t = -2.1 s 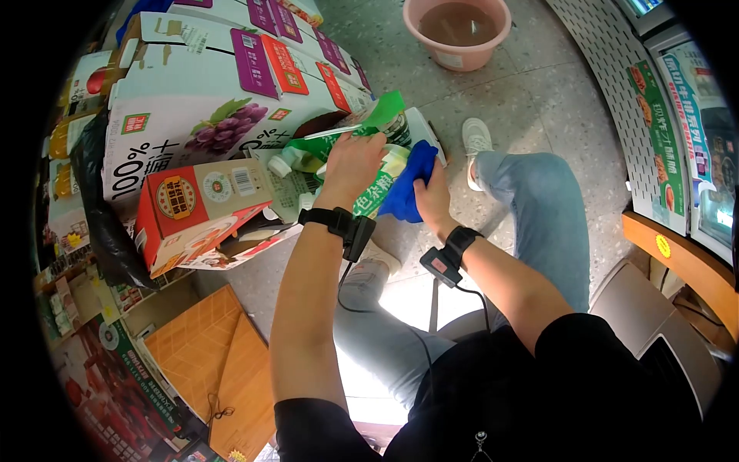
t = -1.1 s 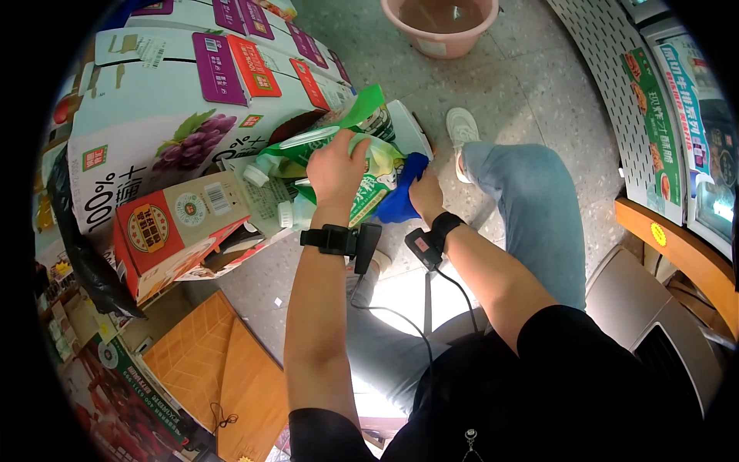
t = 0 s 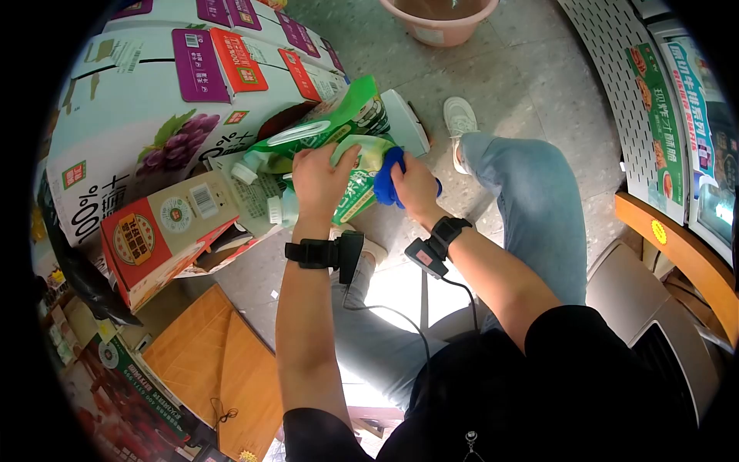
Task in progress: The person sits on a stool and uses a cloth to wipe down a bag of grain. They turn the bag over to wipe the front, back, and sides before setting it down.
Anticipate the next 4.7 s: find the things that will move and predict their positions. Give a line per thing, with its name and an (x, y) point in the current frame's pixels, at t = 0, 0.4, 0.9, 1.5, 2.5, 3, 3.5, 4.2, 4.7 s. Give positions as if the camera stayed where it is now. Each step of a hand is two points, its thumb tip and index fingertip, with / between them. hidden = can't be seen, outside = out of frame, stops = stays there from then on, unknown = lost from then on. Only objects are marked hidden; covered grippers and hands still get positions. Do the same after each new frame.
blue cloth: (390, 177) (406, 170) (405, 169) (394, 172) (406, 170) (386, 208) (334, 227) (337, 227) (350, 216)
green grain bag with white cap and handle: (349, 182) (357, 172) (356, 178) (355, 175) (321, 194) (322, 192) (311, 194) (316, 205) (314, 216)
left hand: (359, 150)/(350, 146) (360, 151)/(349, 156) (354, 165)/(348, 168) (355, 158)/(344, 161) (319, 191)/(294, 181) (307, 227)/(306, 218) (310, 235)/(315, 217) (333, 228)/(342, 222) (338, 225)/(339, 217)
right hand: (393, 158)/(400, 161) (411, 154)/(413, 154) (405, 151)/(406, 147) (396, 159)/(398, 149) (401, 157)/(411, 150) (391, 190)/(392, 186) (307, 200)/(319, 187) (318, 228)/(325, 213) (303, 213)/(279, 200)

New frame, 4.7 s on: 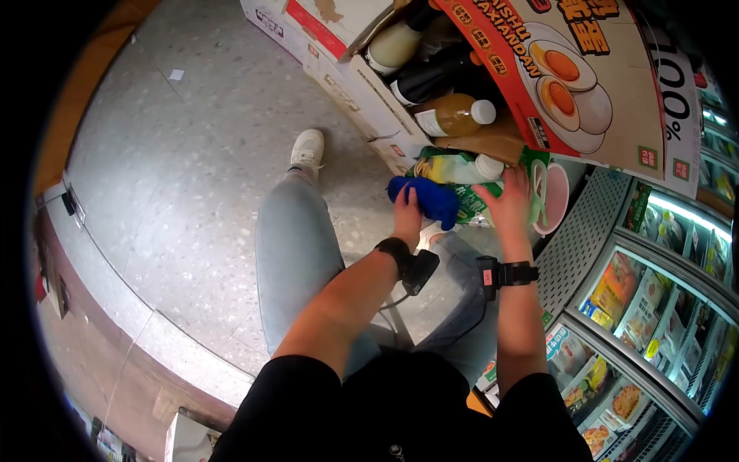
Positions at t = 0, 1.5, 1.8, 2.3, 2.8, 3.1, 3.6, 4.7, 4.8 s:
blue cloth: (430, 198) (452, 179) (434, 171) (415, 168) (415, 176) (407, 158) (421, 197) (430, 200) (420, 193)
green grain bag with white cap and handle: (469, 188) (475, 179) (480, 186) (471, 190) (472, 193) (473, 192) (468, 192) (486, 195) (486, 195)
left hand: (419, 187)/(407, 176) (484, 179)/(463, 166) (461, 169)/(446, 159) (422, 162)/(420, 160) (413, 163)/(409, 166) (417, 156)/(411, 156) (413, 190)/(419, 201) (447, 215)/(436, 214) (441, 213)/(430, 212)
right hand: (484, 186)/(502, 168) (493, 192)/(502, 172) (487, 190)/(501, 172) (488, 189)/(499, 175) (488, 189)/(500, 173) (488, 188)/(500, 172) (486, 183)/(501, 167) (444, 209)/(436, 204) (416, 203)/(413, 198)

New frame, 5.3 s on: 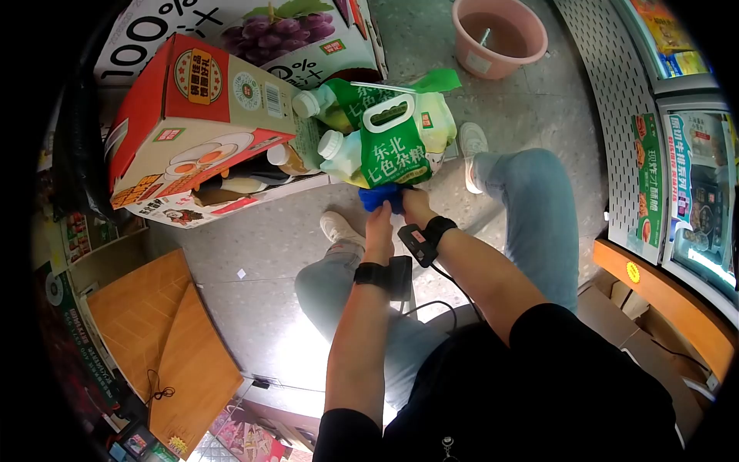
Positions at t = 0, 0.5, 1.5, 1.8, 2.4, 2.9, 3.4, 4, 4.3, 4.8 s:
blue cloth: (382, 196) (411, 189) (435, 182) (408, 175) (381, 137) (391, 151) (393, 169) stops
left hand: (387, 198)/(392, 199) (423, 192)/(423, 193) (434, 197)/(432, 194) (402, 187)/(403, 184) (405, 153)/(397, 134) (380, 177)/(382, 164) (364, 183)/(366, 172) (365, 189)/(342, 165) (369, 193)/(345, 169) (371, 194)/(353, 173)
right hand: (399, 187)/(394, 186) (429, 181)/(423, 177) (443, 165)/(445, 159) (424, 158)/(419, 160) (388, 123)/(407, 93) (367, 151)/(371, 119) (392, 147)/(396, 119) (395, 184)/(379, 160) (388, 158)/(388, 128) (397, 175)/(375, 155)

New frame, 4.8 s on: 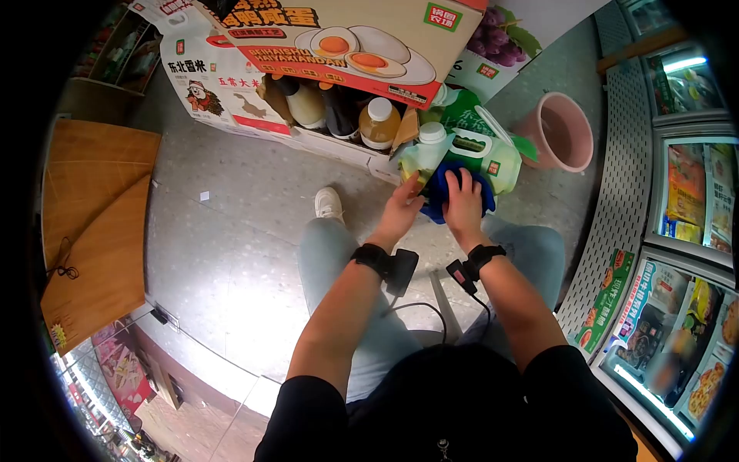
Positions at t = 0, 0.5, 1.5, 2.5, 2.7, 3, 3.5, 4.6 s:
blue cloth: (449, 189) (421, 165) (456, 185) (435, 170) (420, 164) (423, 176) (410, 174) (450, 232)
green grain bag with white cap and handle: (457, 162) (463, 161) (448, 162) (458, 160) (466, 162) (462, 160) (465, 159) (467, 176)
left hand: (420, 197)/(415, 171) (408, 193)/(410, 178) (409, 187)/(414, 178) (410, 189)/(414, 174) (408, 196)/(411, 170) (408, 199)/(412, 171) (406, 196)/(408, 176) (448, 233)/(452, 227)
right hand: (451, 196)/(448, 169) (427, 174)/(422, 143) (462, 169)/(474, 144) (442, 164)/(466, 137) (422, 163)/(436, 138) (424, 187)/(426, 161) (409, 172)/(421, 142) (480, 217)/(465, 204)

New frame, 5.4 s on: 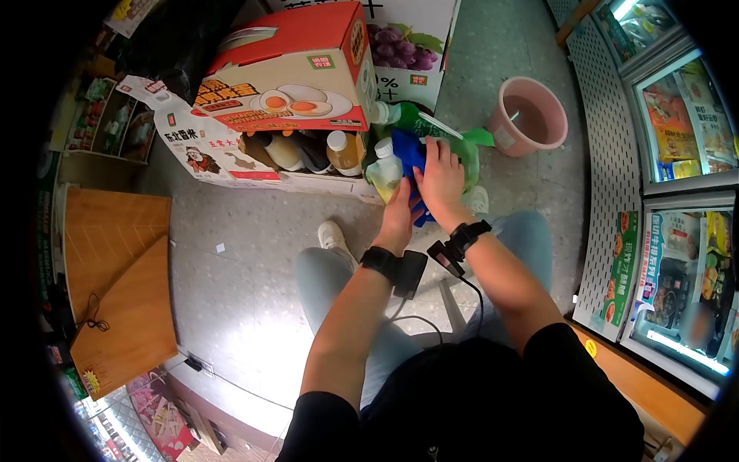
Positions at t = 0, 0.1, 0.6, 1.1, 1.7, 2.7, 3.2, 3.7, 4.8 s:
blue cloth: (411, 165) (415, 169) (417, 176) (424, 186) (412, 231) (425, 230) (478, 226) (469, 167) (416, 197)
green grain bag with white cap and handle: (418, 171) (416, 170) (421, 169) (416, 172) (409, 207) (425, 209) (417, 195) (405, 207) (397, 208)
left hand: (403, 174)/(412, 173) (409, 176)/(420, 174) (408, 182)/(417, 182) (410, 183)/(419, 185) (404, 204)/(414, 210) (422, 197)/(419, 201) (416, 189)/(412, 201) (388, 184)/(390, 198) (371, 197)/(394, 193)
right hand: (420, 163)/(430, 136) (421, 168)/(426, 143) (421, 180)/(426, 166) (424, 161)/(425, 147) (414, 240)/(416, 221) (428, 239)/(422, 223) (502, 220)/(488, 196) (475, 173)/(468, 157) (406, 183)/(410, 181)

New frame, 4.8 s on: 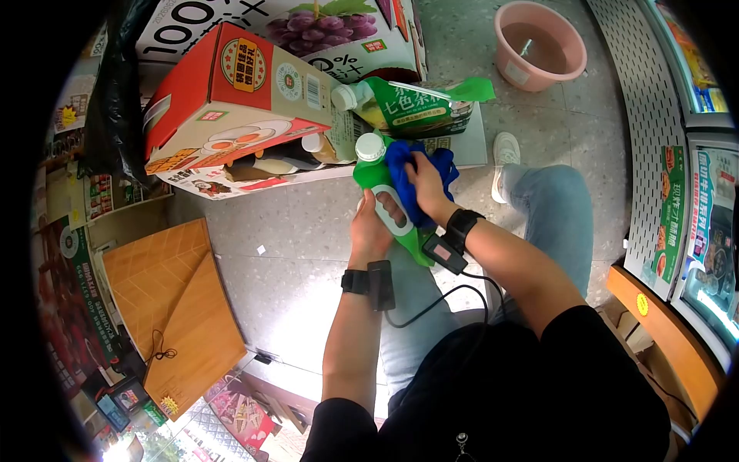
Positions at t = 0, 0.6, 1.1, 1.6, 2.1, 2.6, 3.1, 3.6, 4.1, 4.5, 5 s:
blue cloth: (416, 176) (405, 203) (413, 193) (407, 177) (398, 196) (408, 205) (402, 200) (405, 190) (410, 190) (409, 186) (407, 185)
green grain bag with white cap and handle: (393, 199) (393, 193) (402, 192) (399, 192) (397, 181) (394, 184) (393, 177) (396, 176) (397, 183) (398, 186) (402, 188)
left hand: (361, 194)/(383, 185) (355, 178)/(377, 175) (376, 181)/(385, 186) (378, 176)/(389, 175) (337, 175)/(374, 169) (365, 181)/(376, 180) (361, 179)/(371, 175) (373, 162)/(366, 163) (380, 189)/(372, 189) (383, 195)/(375, 192) (376, 192)/(371, 189)
right hand: (401, 163)/(406, 158) (379, 205)/(385, 205) (390, 181)/(401, 173) (397, 149)/(407, 151) (369, 176)/(382, 177) (391, 188)/(403, 180) (372, 178)/(381, 177) (379, 167)/(389, 168) (399, 172)/(411, 164) (392, 178)/(398, 166) (383, 179)/(386, 166)

